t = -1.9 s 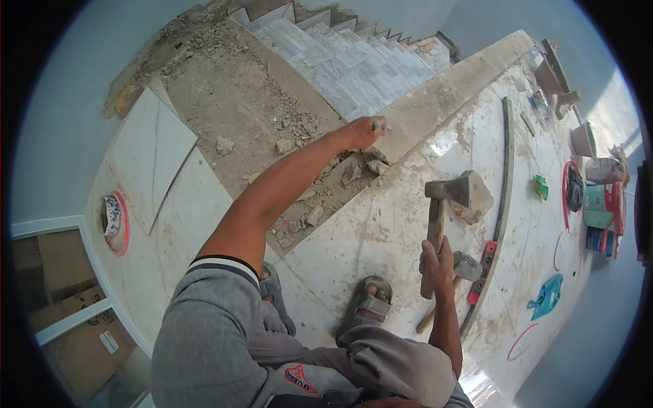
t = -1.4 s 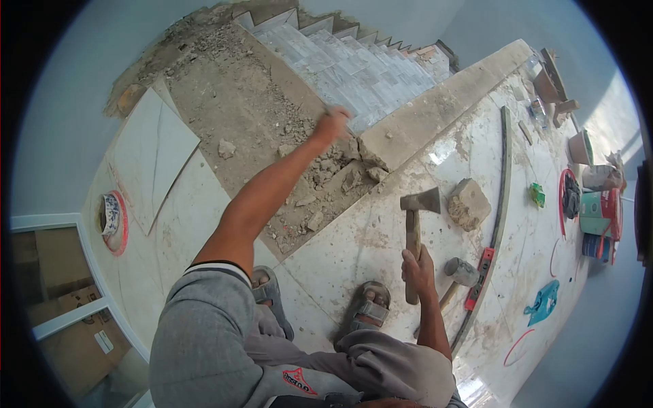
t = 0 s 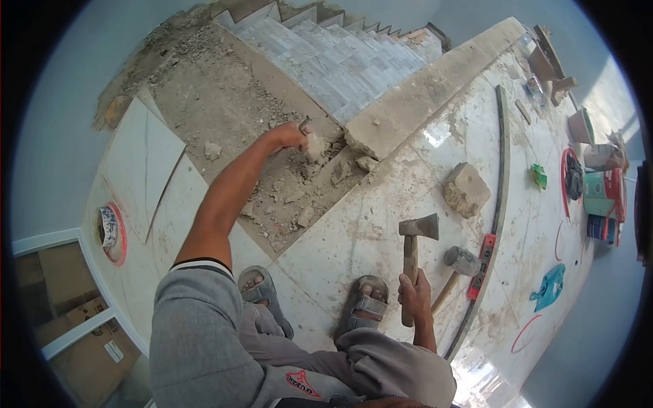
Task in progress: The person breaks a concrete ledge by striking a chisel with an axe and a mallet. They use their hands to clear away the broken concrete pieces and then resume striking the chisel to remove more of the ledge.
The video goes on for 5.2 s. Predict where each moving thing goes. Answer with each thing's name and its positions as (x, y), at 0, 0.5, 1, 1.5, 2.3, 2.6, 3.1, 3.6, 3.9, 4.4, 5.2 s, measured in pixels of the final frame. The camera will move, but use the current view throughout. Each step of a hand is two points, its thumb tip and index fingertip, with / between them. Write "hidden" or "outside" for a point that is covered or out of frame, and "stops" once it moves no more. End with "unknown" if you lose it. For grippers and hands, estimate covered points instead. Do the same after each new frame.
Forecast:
axe with wooden handle: (411, 255) (389, 249) (404, 255) (408, 256) (430, 173) (436, 164) (431, 106) (483, 74) (454, 87) (488, 63) (426, 126)
steel chisel: (305, 126) (300, 119) (322, 132) (332, 150) (369, 123) (380, 126) stops
rounded concrete chunk: (314, 148) (286, 149) stops
left hand: (305, 144)/(308, 134) (313, 125)/(312, 125) (339, 116)/(339, 122) (332, 172)/(333, 165) (376, 102)/(379, 104) (391, 108)/(394, 112) (394, 115)/(395, 119) (395, 118)/(395, 124) (396, 116)/(394, 122) (396, 121)/(393, 129) (396, 118)/(392, 128)
right hand: (403, 276)/(404, 278) (382, 271)/(385, 272) (397, 278)/(401, 279) (396, 288)/(407, 291) (427, 199)/(429, 199) (436, 186)/(437, 188) (439, 124)/(443, 130) (470, 93)/(467, 104) (456, 101)/(455, 110) (473, 76)/(472, 87) (431, 148)/(436, 150)

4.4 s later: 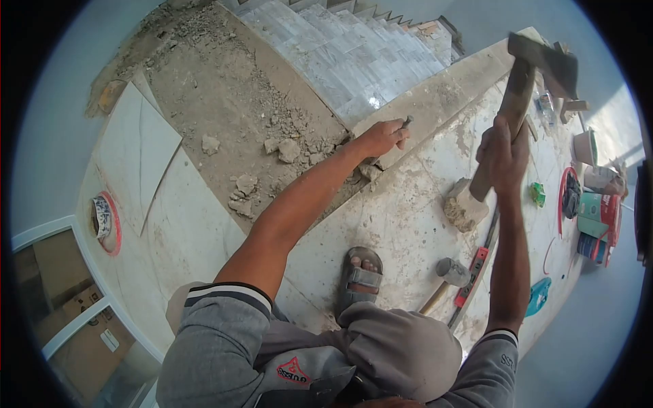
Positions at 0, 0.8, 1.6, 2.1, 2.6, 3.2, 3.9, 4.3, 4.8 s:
axe with wooden handle: (517, 100) (438, 146) (454, 157) (408, 253) (405, 250) (381, 259) stops
steel chisel: (396, 134) (394, 135) (384, 137) (349, 170) (283, 157) (301, 280) hidden hidden hidden
small concrete chunk: (271, 146) (271, 146) (271, 146) (271, 146) (271, 146) (271, 146) (280, 148) (280, 155) (274, 167)
rounded concrete chunk: (289, 151) (289, 151) (289, 151) (289, 151) (289, 151) (289, 151) hidden hidden (276, 179)
angular concrete chunk: (370, 171) (370, 171) (370, 171) (359, 179) (291, 162) (296, 154) hidden hidden (269, 182)
left hand: (407, 135)/(402, 142) (407, 132)/(401, 140) (396, 135)/(390, 144) (361, 187)/(363, 167) (294, 164)/(292, 145) (317, 265)/(312, 270) (267, 216)/(257, 207) (257, 192)/(245, 175) (262, 185)/(256, 180)
right hand: (501, 117)/(496, 125) (441, 172)/(445, 172) (452, 176)/(452, 179) (398, 273)/(399, 275) (395, 265)/(400, 266) (327, 201)/(327, 171) (275, 180)/(268, 153) (278, 179)/(274, 149) (275, 180)/(277, 158)

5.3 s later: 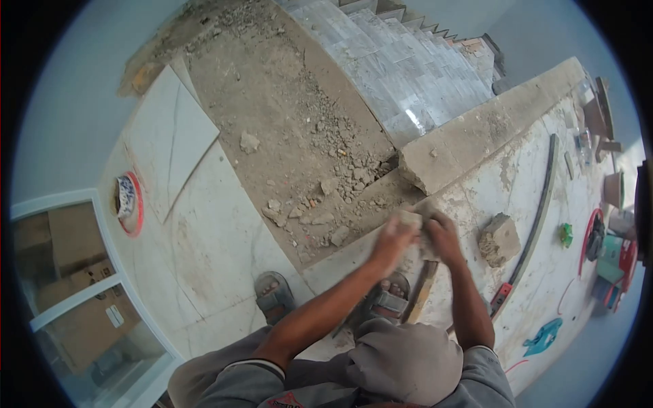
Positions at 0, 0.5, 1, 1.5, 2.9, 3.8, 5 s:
rounded concrete chunk: (428, 224) (454, 212) stops
angular concrete chunk: (409, 219) (469, 225) stops
pale concrete chunk: (249, 142) (249, 142) (249, 142) (249, 142) (256, 148) (376, 245) hidden
oblong concrete fragment: (340, 236) (340, 236) (324, 238) (320, 211) hidden hidden hidden
left hand: (414, 223)/(413, 211) (322, 203)/(320, 199) (310, 234)/(305, 212) (313, 212)/(305, 198) (264, 152)/(255, 141) (381, 257)/(374, 240) (353, 326)/(350, 319)
right hand: (428, 223)/(421, 219) (362, 208)/(355, 184) (324, 235)/(313, 221) (315, 219)/(313, 201) (338, 210)/(341, 188) (393, 245)/(395, 243) (420, 289)/(425, 281)

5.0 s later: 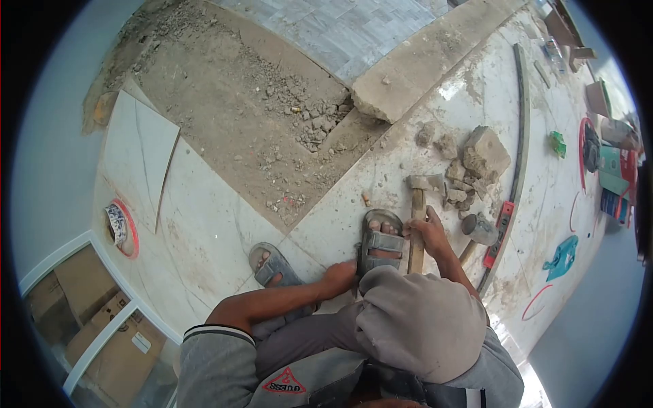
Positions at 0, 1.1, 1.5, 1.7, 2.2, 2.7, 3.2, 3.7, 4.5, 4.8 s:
axe with wooden handle: (418, 214) (432, 181) (441, 178) (445, 161) (445, 211) (442, 114) (455, 77) (435, 84) (499, 78) (562, 48)
steel chisel: (352, 280) (348, 58) (364, 62) (363, 63) (365, 61) (372, 66) (389, 77) (384, 78) (371, 62) (381, 64)
left hand: (356, 278)/(351, 271) (356, 53)/(355, 54) (373, 61)/(366, 59) (372, 63)/(364, 60) (376, 67)/(363, 62) (384, 75)/(373, 63) (398, 85)/(389, 73) (394, 86)/(384, 76) (380, 64)/(371, 61) (388, 70)/(382, 60)
right hand: (411, 221)/(415, 213) (423, 203)/(430, 181) (430, 204)/(437, 180) (435, 186)/(443, 160) (445, 228)/(451, 214) (439, 147)/(444, 125) (452, 110)/(457, 106) (453, 112)/(460, 114) (484, 115)/(482, 109) (521, 73)/(506, 65)

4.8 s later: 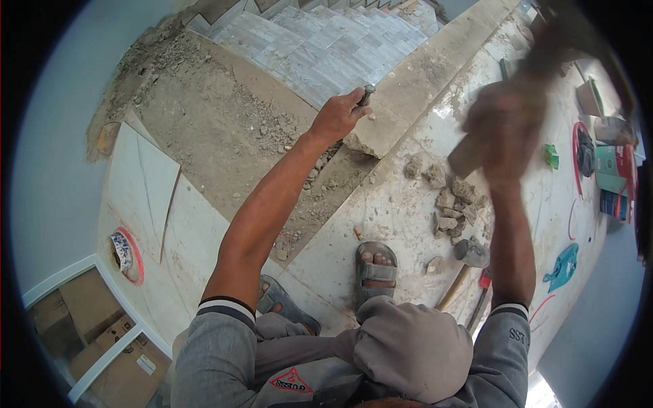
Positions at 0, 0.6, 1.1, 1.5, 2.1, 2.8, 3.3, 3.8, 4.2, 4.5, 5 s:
axe with wooden handle: (531, 82) (410, 113) (407, 112) (403, 117) (438, 81) (523, 121) (463, 191) (591, 168) (596, 163) (438, 135) (434, 138)
steel chisel: (363, 103) (362, 106) (359, 104) (357, 107) (359, 108) (313, 107) (360, 107) (376, 108) (376, 108) (382, 119) (381, 118)
left hand: (370, 109)/(364, 99) (370, 110)/(362, 100) (368, 110)/(360, 100) (364, 111)/(358, 102) (366, 113)/(359, 108) (327, 105)/(322, 105) (370, 109)/(362, 107) (387, 118)/(377, 111) stops
right hand: (491, 111)/(477, 103) (421, 140)/(428, 133) (415, 140)/(423, 132) (419, 138)/(427, 128) (441, 126)/(454, 117) (499, 153)/(500, 137) (446, 218)/(453, 200) (549, 156)/(548, 130) (563, 156)/(552, 132) (451, 159)/(458, 150) (439, 169)/(447, 153)

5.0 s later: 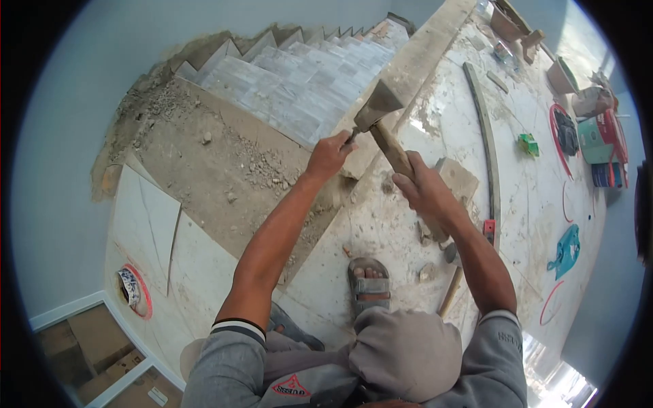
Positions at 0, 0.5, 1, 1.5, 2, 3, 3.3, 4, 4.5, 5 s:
axe with wooden handle: (391, 148) (385, 152) (396, 148) (393, 152) (383, 155) (387, 152) (451, 122) (406, 183) (425, 177) (402, 151)
steel chisel: (348, 141) (343, 143) (349, 143) (349, 145) (342, 144) (343, 143) (343, 144) (312, 155) (346, 139) (361, 141)
left hand: (355, 143)/(345, 138) (352, 148)/(341, 144) (355, 148)/(344, 146) (355, 148)/(346, 145) (351, 149)/(339, 147) (350, 150)/(343, 147) (348, 151)/(342, 147) (315, 147)/(314, 146) (356, 139)/(348, 139) (370, 143)/(361, 139)
right hand: (398, 175)/(406, 159) (395, 179)/(405, 165) (402, 176)/(409, 164) (402, 178)/(411, 165) (393, 180)/(400, 168) (397, 178)/(405, 175) (415, 165)/(415, 158) (397, 216)/(402, 212) (418, 207)/(424, 203) (413, 174)/(420, 171)

